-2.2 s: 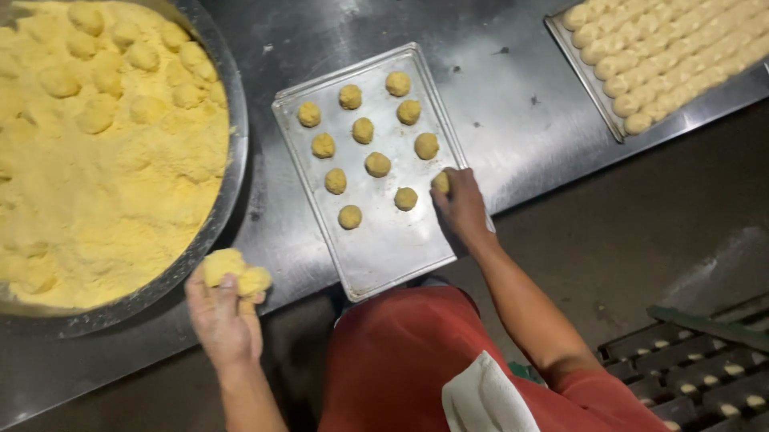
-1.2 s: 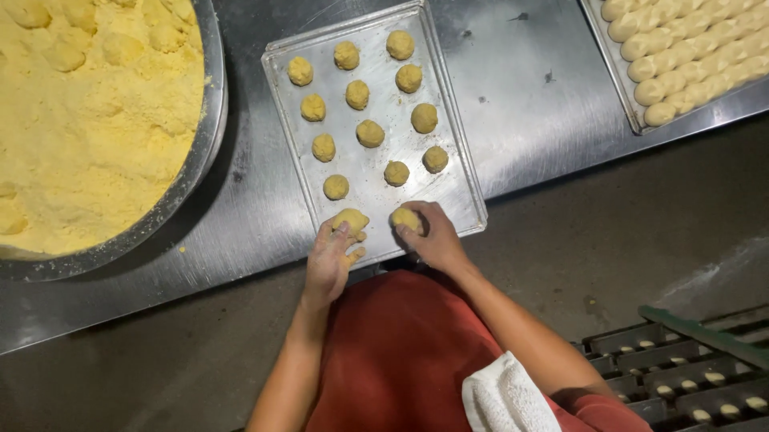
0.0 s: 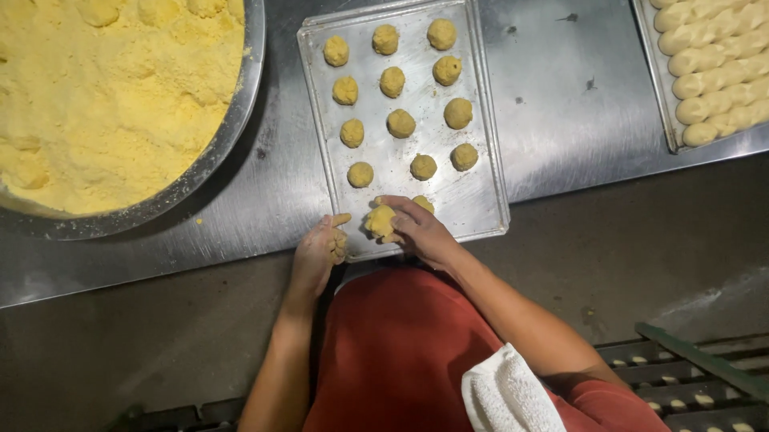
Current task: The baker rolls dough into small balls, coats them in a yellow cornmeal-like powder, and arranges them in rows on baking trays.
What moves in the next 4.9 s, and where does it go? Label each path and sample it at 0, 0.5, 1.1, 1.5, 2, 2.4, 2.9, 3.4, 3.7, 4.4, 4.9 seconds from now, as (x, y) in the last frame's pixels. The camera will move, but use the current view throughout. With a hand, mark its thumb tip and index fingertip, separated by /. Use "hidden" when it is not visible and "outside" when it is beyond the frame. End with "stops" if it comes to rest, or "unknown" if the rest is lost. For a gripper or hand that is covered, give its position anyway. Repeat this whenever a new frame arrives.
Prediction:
yellow coated dough ball: hidden hidden hidden hidden hidden (286, 82) (386, 145) (501, 176) (500, 180) (501, 178) (491, 177)
left hand: (327, 218)/(350, 218) (318, 228)/(333, 222) (114, 163)/(70, 144) (65, 170)/(44, 179) (67, 201)/(44, 199) (294, 94)/(283, 69) (383, 156)/(380, 133) (295, 194)/(298, 185) (285, 201)/(291, 188) stops
right hand: (392, 218)/(380, 204) (371, 238)/(376, 213) (400, 209)/(404, 192) (440, 190)/(440, 181) (473, 177)/(470, 167) (396, 128)/(395, 100) (385, 168)/(387, 129) (488, 189)/(501, 169) (496, 194)/(519, 167) (489, 191)/(505, 168) (482, 188)/(497, 172)

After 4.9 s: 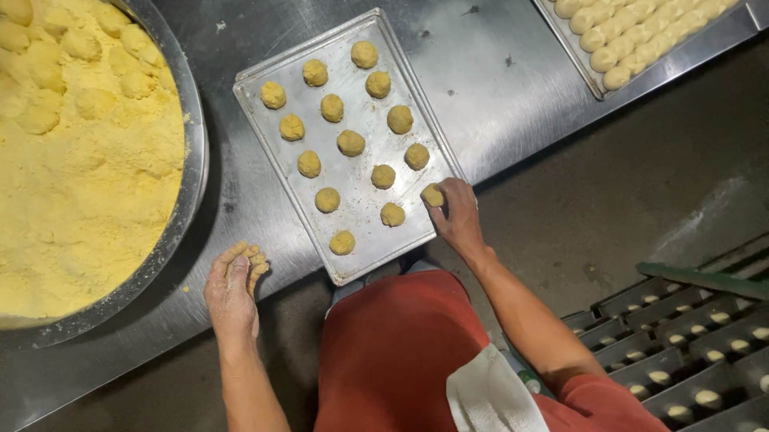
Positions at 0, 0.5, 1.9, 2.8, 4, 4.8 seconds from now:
yellow coated dough ball: (417, 156) (417, 156) (417, 156) (417, 156) (359, 151) (320, 2)
yellow coated dough ball: (393, 215) (393, 215) (393, 215) (393, 215) (325, 214) (281, 65)
yellow coated dough ball: (342, 242) (342, 242) (342, 242) (342, 242) (261, 245) (215, 88)
yellow coated dough ball: (433, 196) hidden (372, 225) (372, 225) (378, 210) (340, 46)
metal baking tray: (354, 148) (354, 148) (354, 148) (354, 148) (310, 163) (268, 12)
left hand: (242, 259)/(246, 246) (148, 268)/(166, 240) outside outside (252, 287)/(250, 266) (204, 127)/(211, 114)
right hand: (431, 205)/(440, 189) (385, 205)/(392, 189) (4, 194)/(12, 169) (207, 128)/(195, 118) (418, 235)/(412, 205) (343, 93)/(343, 94)

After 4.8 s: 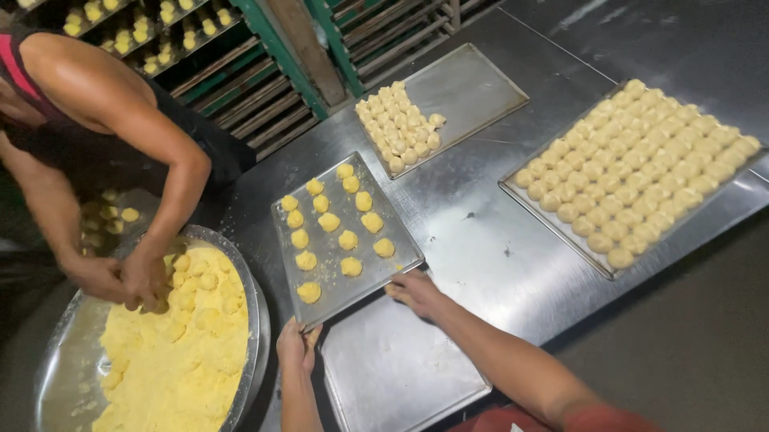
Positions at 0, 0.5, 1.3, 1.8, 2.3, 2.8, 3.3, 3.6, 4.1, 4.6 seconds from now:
yellow coated dough ball: (373, 222) (349, 167) (345, 158) stops
yellow coated dough ball: (351, 266) (332, 203) (329, 191) stops
yellow coated dough ball: (309, 292) (298, 226) (299, 214) stops
yellow coated dough ball: (383, 247) (358, 186) (354, 174) stops
metal baking tray: (341, 236) (326, 179) (309, 181) stops
metal baking tray: (399, 364) (399, 364) (378, 307) (379, 310) (383, 314) (383, 309) stops
left hand: (299, 320)/(305, 310) (305, 382)/(299, 382) (333, 387)/(333, 387) (342, 395)/(341, 394) outside (120, 396)/(105, 407) (125, 416)/(101, 416) (134, 427)/(112, 421) (114, 425)/(94, 422) (153, 368)/(143, 365)
right hand: (392, 277)/(392, 277) (355, 215)/(354, 207) (458, 306)/(459, 307) (472, 321)/(474, 313) (463, 309)/(471, 309) (445, 360)/(446, 380) (401, 335)/(405, 355) (362, 328)/(368, 343) (351, 322)/(356, 331) (187, 390)/(176, 351)

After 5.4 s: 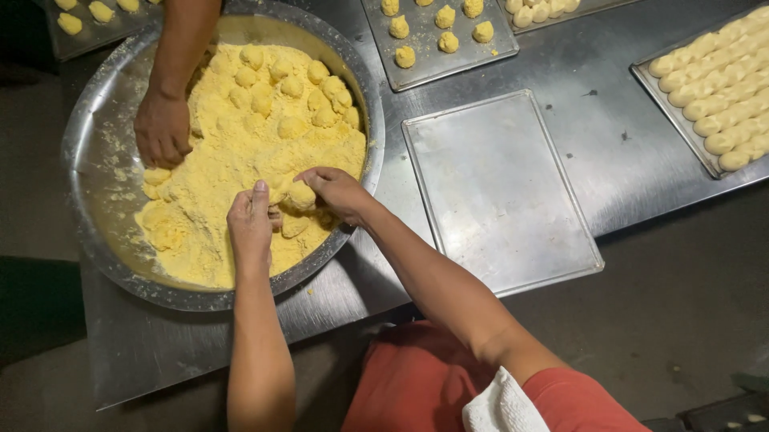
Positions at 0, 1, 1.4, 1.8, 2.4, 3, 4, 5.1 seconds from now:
yellow coated dough ball: (300, 196) (320, 177) (426, 176) (507, 161) (492, 144) (480, 135) stops
yellow coated dough ball: (272, 196) (284, 195) (332, 197) (440, 167) (448, 157) (437, 147) stops
yellow coated dough ball: hidden (319, 233) (319, 233) (319, 233) (319, 233) (309, 238) (290, 209) (450, 171)
yellow coated dough ball: hidden hidden hidden (327, 248) (327, 248) (327, 248) (306, 194) (520, 117)
left hand: (263, 182)/(271, 194) (291, 195)/(272, 180) (359, 189)/(338, 169) (462, 153)/(456, 142) (494, 146)/(469, 125) (331, 236)/(305, 224) (305, 211)/(282, 194) (473, 162)/(455, 150)
right hand: (306, 179)/(298, 181) (317, 189)/(318, 162) (436, 174)/(435, 153) (519, 151)/(525, 139) (510, 139)/(517, 116) (468, 153)/(458, 141) (311, 211)/(293, 183) (520, 118)/(535, 99)

